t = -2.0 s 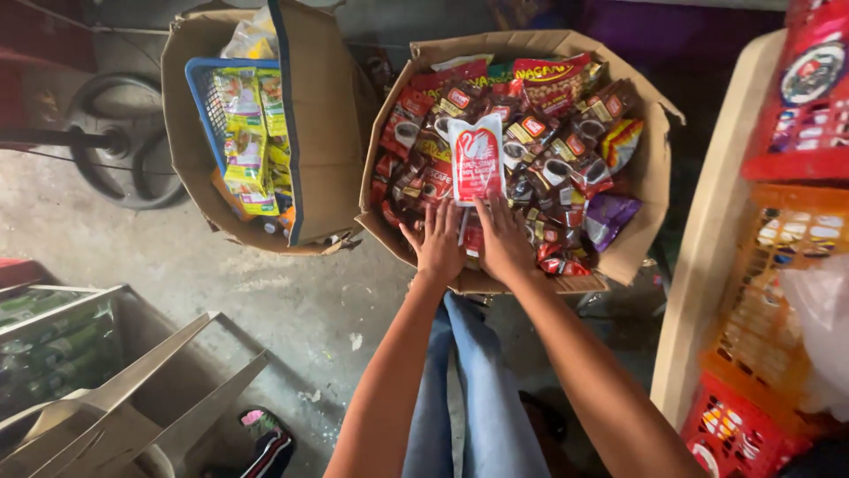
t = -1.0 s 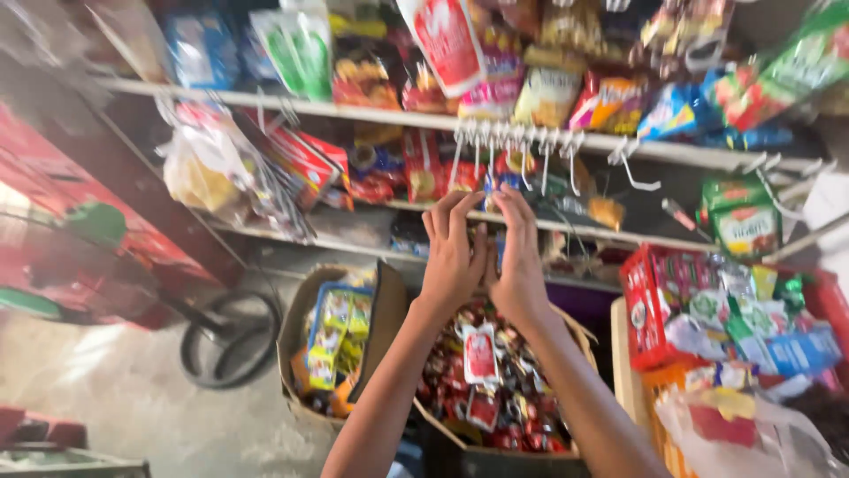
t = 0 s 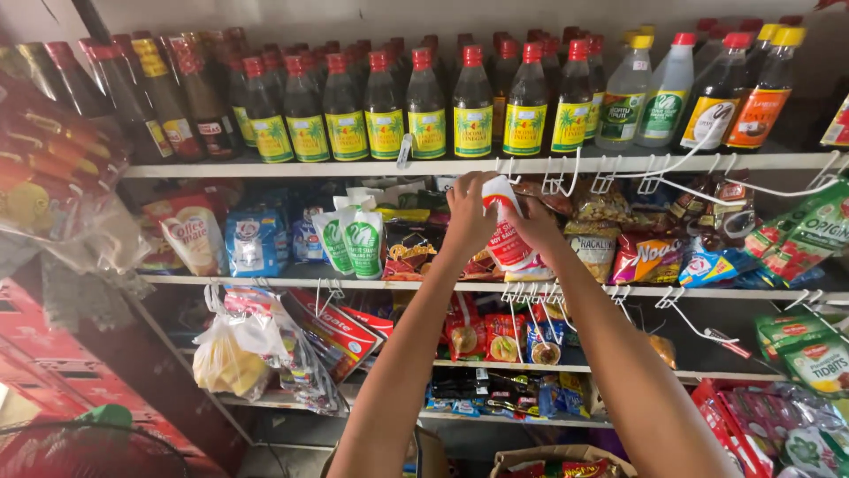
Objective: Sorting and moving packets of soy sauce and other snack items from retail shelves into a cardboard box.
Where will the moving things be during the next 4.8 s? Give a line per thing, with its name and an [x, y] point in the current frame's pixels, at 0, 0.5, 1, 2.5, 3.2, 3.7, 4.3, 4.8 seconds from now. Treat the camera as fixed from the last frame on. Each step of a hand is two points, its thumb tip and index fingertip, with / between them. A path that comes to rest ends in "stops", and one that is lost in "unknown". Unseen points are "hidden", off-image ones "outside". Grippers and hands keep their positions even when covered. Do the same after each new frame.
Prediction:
red and white soy sauce pouch: [507, 228] [496, 219] [494, 225] [511, 229] [492, 224] [497, 220] [507, 194] [521, 225]
left hand: [495, 208]/[493, 172] [493, 232]/[451, 196] [492, 226]/[481, 222] [489, 227]/[482, 216] [499, 242]/[473, 224] [508, 223]/[454, 193] [517, 206]/[451, 158] [533, 241]/[460, 185]
right hand: [505, 209]/[508, 197] [501, 200]/[499, 193] [503, 203]/[506, 199] [512, 166]/[509, 161] [508, 238]/[518, 224] [516, 220]/[517, 192] [528, 198]/[534, 162] [544, 231]/[550, 190]

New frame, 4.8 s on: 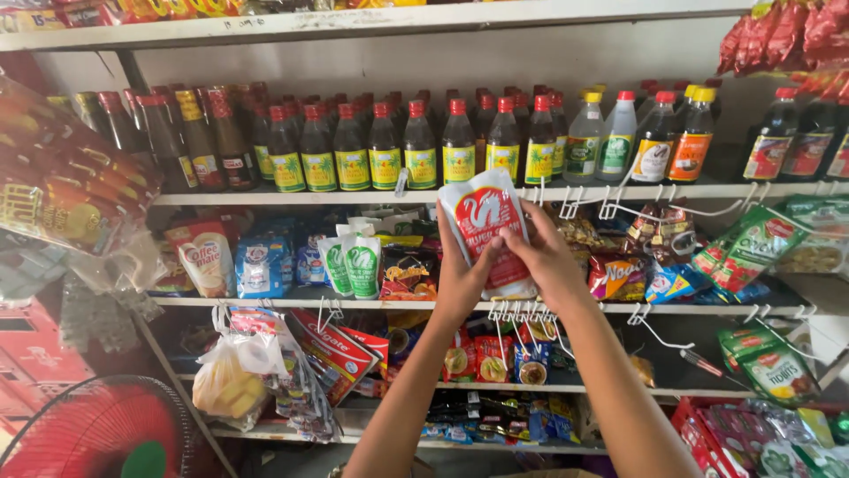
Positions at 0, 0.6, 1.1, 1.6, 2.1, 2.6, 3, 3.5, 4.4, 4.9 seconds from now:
red and white soy sauce pouch: [488, 231] [569, 409] outside outside outside outside outside outside outside hidden
red and white soy sauce pouch: hidden [513, 264] [513, 264] [513, 264] [513, 264] [513, 264] [513, 264] [513, 264] [513, 264] [474, 271]
left hand: [497, 241]/[439, 200] [579, 411]/[521, 361] outside outside outside outside outside outside [520, 360]/[510, 323] [479, 301]/[467, 282]
right hand: [505, 233]/[511, 204] [596, 463]/[591, 385] outside outside outside outside outside outside [519, 349]/[518, 316] [494, 294]/[508, 279]

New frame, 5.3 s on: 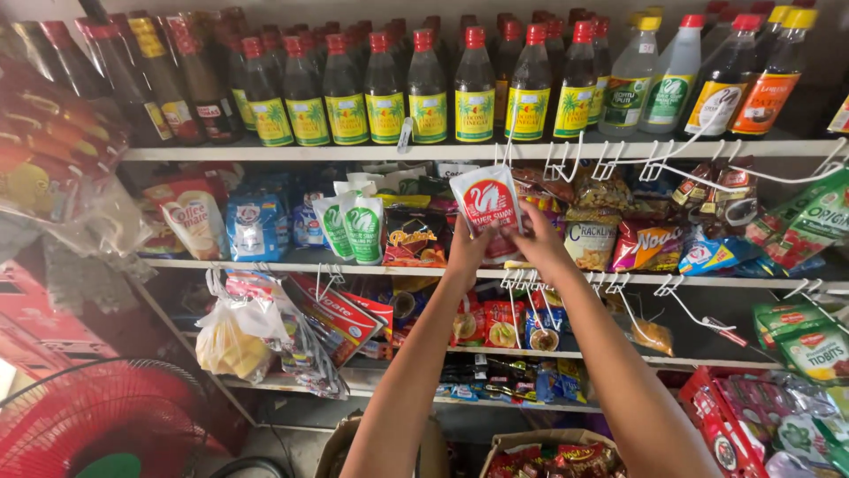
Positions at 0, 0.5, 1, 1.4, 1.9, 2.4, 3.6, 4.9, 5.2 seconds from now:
red and white soy sauce pouch: [490, 212] [493, 200] [499, 179] [500, 156] [499, 142] [528, 205] [665, 472] outside outside
left hand: [496, 223]/[482, 208] [500, 213]/[478, 184] [506, 191]/[481, 155] [508, 167]/[482, 134] [510, 162]/[480, 123] [538, 223]/[509, 188] outside/[633, 428] outside outside
right hand: [506, 230]/[518, 202] [508, 221]/[520, 175] [516, 199]/[530, 148] [520, 177]/[533, 122] [522, 172]/[539, 109] [537, 268]/[552, 193] outside/[655, 471] outside outside

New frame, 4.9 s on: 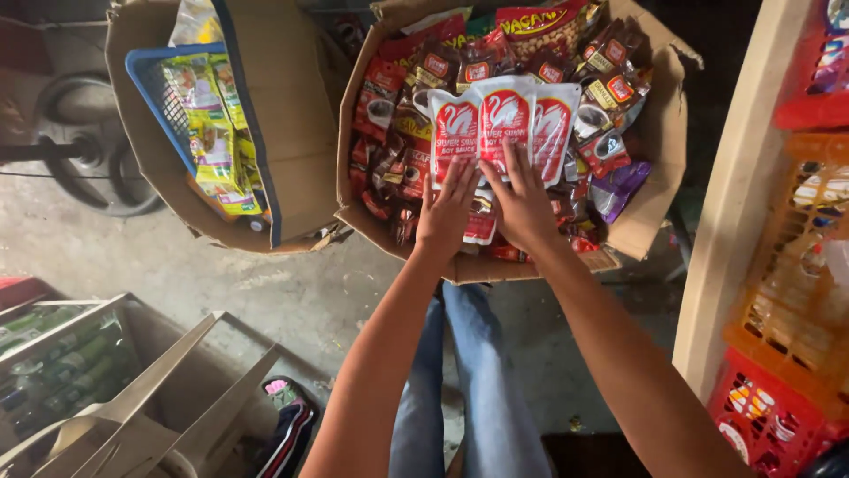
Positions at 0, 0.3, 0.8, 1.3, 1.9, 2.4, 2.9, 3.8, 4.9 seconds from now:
red and white soy sauce pouch: [504, 129] [507, 127] [480, 189] stops
left hand: [463, 204]/[477, 167] [457, 203]/[469, 164] [501, 215]/[491, 171] [525, 138]/outside unknown
right hand: [501, 195]/[483, 159] [507, 191]/[488, 154] [509, 214]/[497, 164] [609, 152]/outside unknown

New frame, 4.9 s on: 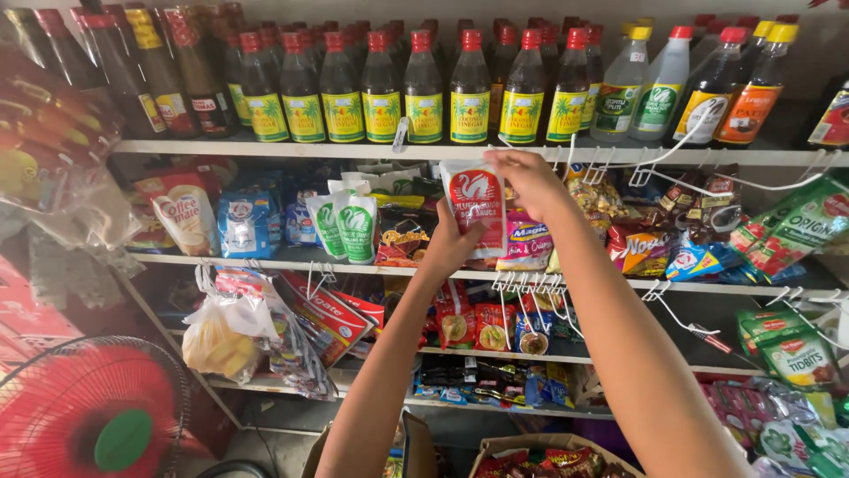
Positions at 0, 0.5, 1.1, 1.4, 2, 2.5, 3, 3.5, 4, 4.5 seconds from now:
red and white soy sauce pouch: [475, 207] [478, 252] [538, 401] outside outside outside outside outside outside outside
white wire display hook: [508, 147] [512, 195] [555, 329] [593, 408] outside outside outside outside outside outside
left hand: [485, 222]/[457, 199] [485, 272]/[458, 232] [534, 418]/[503, 369] outside/[535, 450] outside outside outside outside outside outside
right hand: [492, 160]/[484, 158] [502, 214]/[495, 203] [560, 350]/[553, 339] [595, 427]/[579, 409] outside outside outside outside outside outside

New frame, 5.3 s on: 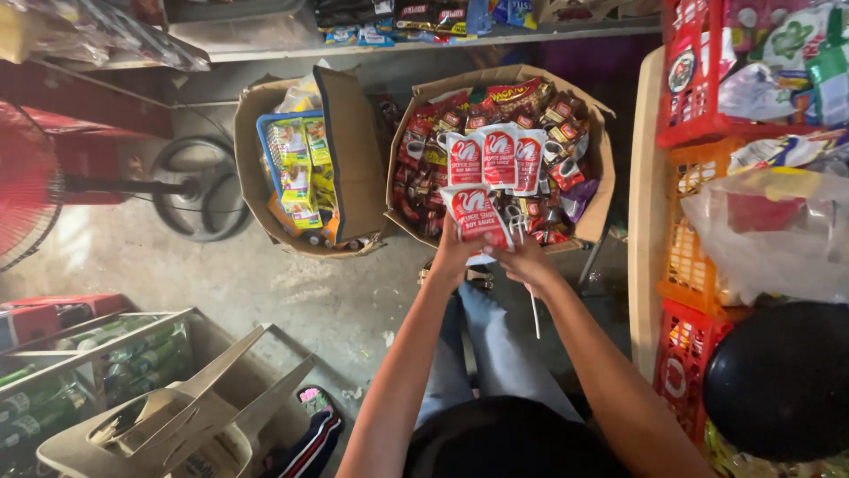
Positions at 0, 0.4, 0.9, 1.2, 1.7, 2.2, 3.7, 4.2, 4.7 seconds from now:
red and white soy sauce pouch: [478, 220] [490, 199] [483, 148] [470, 160] stops
white wire display hook: [525, 271] [522, 259] [518, 234] [508, 238] [482, 180] [421, 60] outside outside outside
left hand: [488, 237]/[465, 201] [491, 216]/[484, 202] [487, 200]/[479, 182] [497, 187]/[495, 176] [479, 168]/[482, 159] [405, 54]/[422, 49] outside outside outside
right hand: [485, 250]/[491, 248] [491, 215]/[496, 212] [500, 192]/[504, 197] [497, 191]/[490, 199] [490, 211]/[483, 186] [456, 87]/[434, 90] outside outside outside

